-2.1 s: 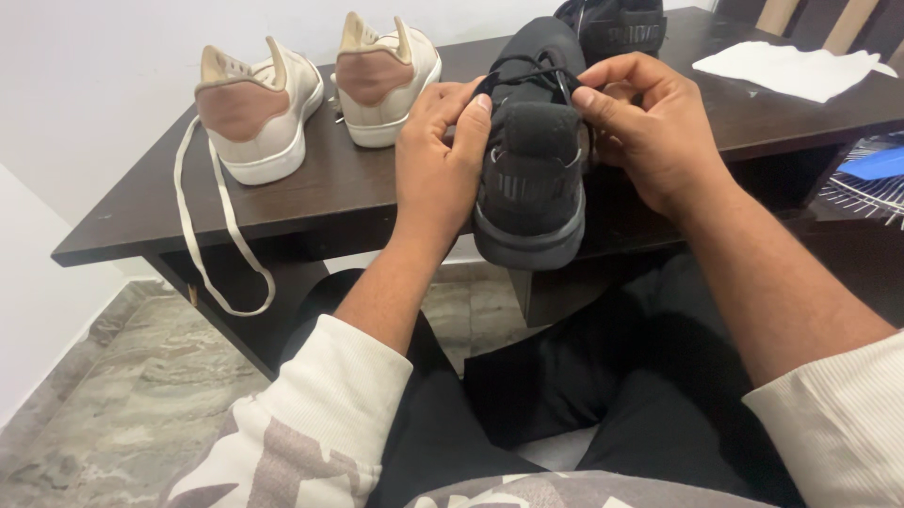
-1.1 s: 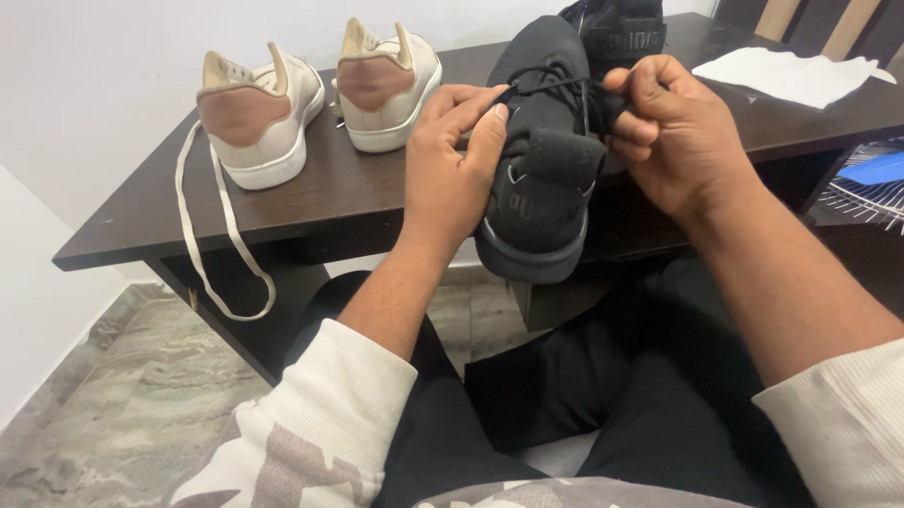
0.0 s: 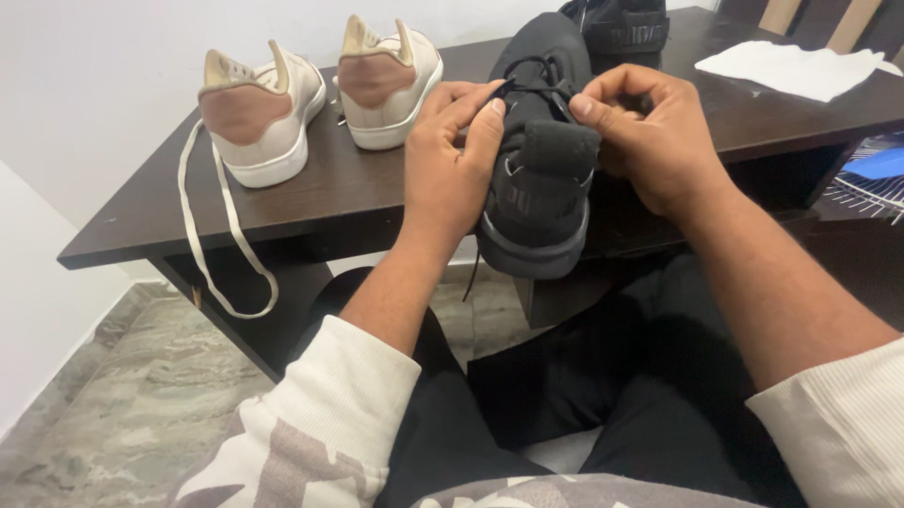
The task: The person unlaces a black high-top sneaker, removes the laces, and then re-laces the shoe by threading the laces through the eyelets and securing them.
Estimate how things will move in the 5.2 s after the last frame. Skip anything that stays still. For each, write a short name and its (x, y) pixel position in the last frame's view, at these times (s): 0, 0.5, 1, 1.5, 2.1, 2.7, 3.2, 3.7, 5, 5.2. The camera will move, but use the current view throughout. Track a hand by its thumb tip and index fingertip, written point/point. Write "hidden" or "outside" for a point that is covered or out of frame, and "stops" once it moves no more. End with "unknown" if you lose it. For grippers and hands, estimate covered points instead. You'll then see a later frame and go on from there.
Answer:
black shoelace: (554, 90) (579, 79) (588, 89) (593, 91) (587, 85) (615, 90) (599, 100) (598, 82) (600, 105) (600, 105)
right hand: (576, 101)/(583, 108) (645, 59)/(609, 70) (681, 39)/(653, 78) (680, 35)/(659, 72) (631, 88)/(633, 103) (721, 54)/(689, 75) (651, 71)/(650, 100) (663, 78)/(641, 101) (649, 72)/(642, 103) (642, 87)/(642, 104)

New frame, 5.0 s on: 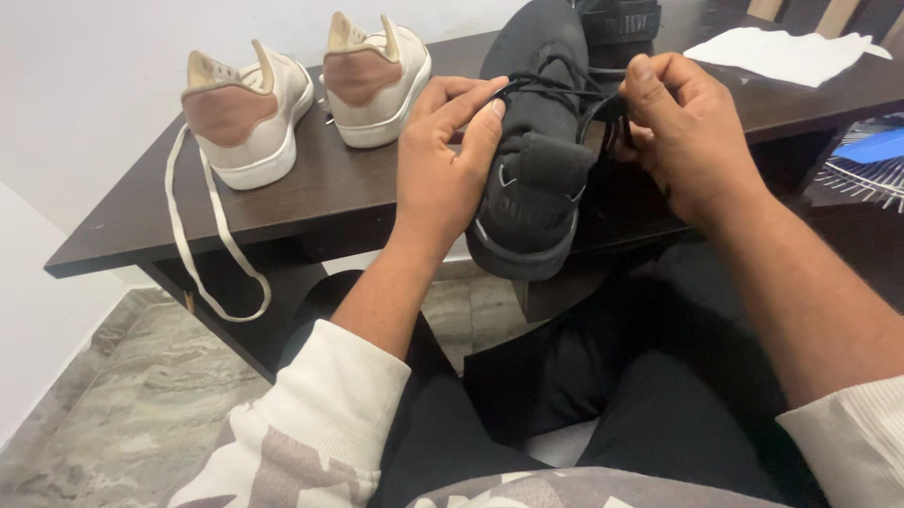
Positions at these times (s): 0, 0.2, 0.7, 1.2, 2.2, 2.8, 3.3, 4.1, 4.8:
black shoelace: (590, 97) (590, 97) (594, 99) (590, 95) (588, 93) (591, 97) (589, 91) (599, 93) (646, 94)
left hand: (497, 109)/(507, 81) (495, 108)/(505, 80) (493, 110)/(503, 74) (472, 98)/(475, 62) (470, 100)/(471, 65) (469, 99)/(473, 62) stops
right hand: (639, 62)/(633, 94) (633, 78)/(633, 95) (638, 105)/(633, 110) (652, 110)/(649, 117) (735, 97)/(736, 90) (622, 156)/(621, 152) (631, 144)/(632, 148) (668, 151)/(673, 158) (833, 144)/(844, 146)

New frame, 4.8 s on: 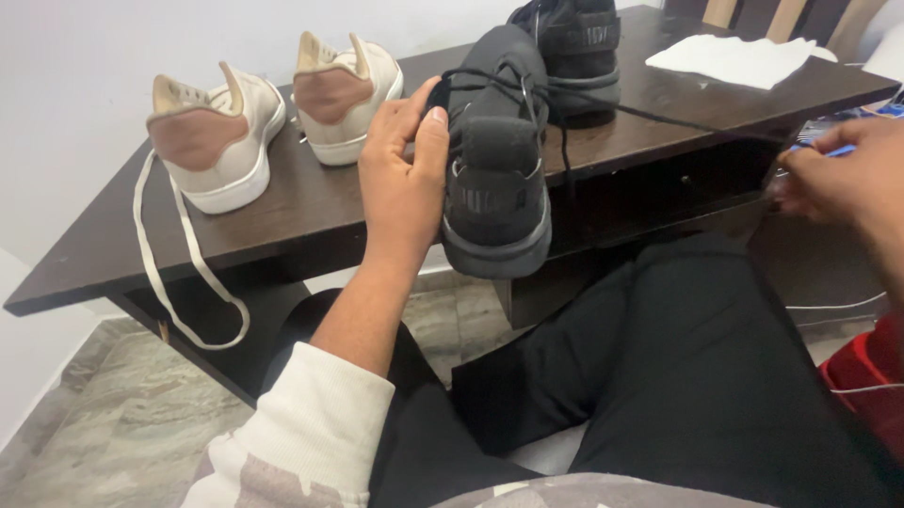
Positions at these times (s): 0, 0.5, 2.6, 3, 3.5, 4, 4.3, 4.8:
black sneaker: (499, 152) (497, 149) (511, 168) (498, 172) (510, 152) stops
black shoelace: (607, 104) (576, 163) (573, 79) (518, 91) hidden hidden hidden hidden
left hand: (437, 115)/(439, 79) (438, 113)/(439, 77) (584, 23)/(563, 33) (505, 100)/(492, 84) (503, 83)/(496, 82) (490, 90)/(471, 104) (479, 87)/(462, 110) (471, 86)/(459, 104)
right hand: (781, 144)/(791, 146) (719, 222)/(715, 230) (551, 104)/(546, 156) (543, 96)/(539, 130) (512, 76)/(516, 101) (509, 103)/(520, 115) stops

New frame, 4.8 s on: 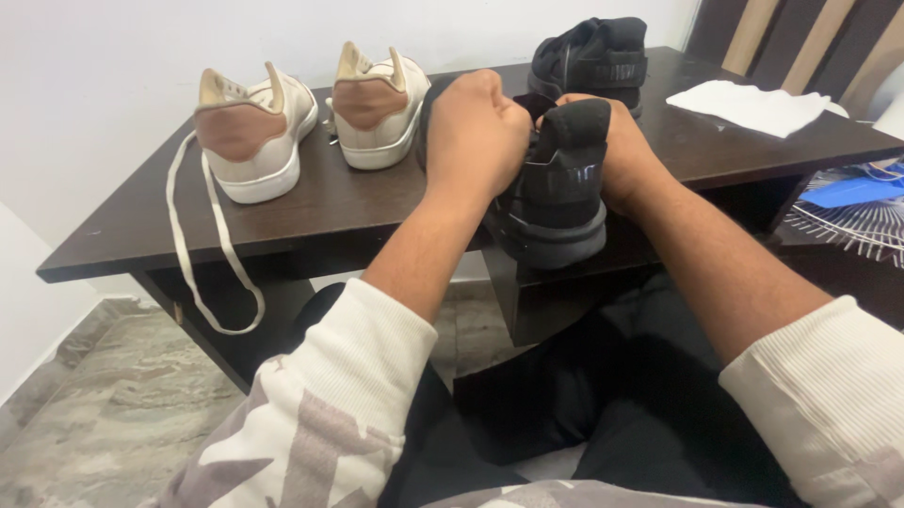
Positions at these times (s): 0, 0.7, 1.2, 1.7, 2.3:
left hand: (510, 104)/(497, 119) (511, 105)/(523, 113) (531, 109)/(521, 108) (521, 116)/(500, 128) (506, 116)/(486, 133)
right hand: (544, 128)/(550, 135) (543, 135)/(549, 142) (546, 127)/(553, 135) (546, 112)/(547, 117) (547, 115)/(541, 112)

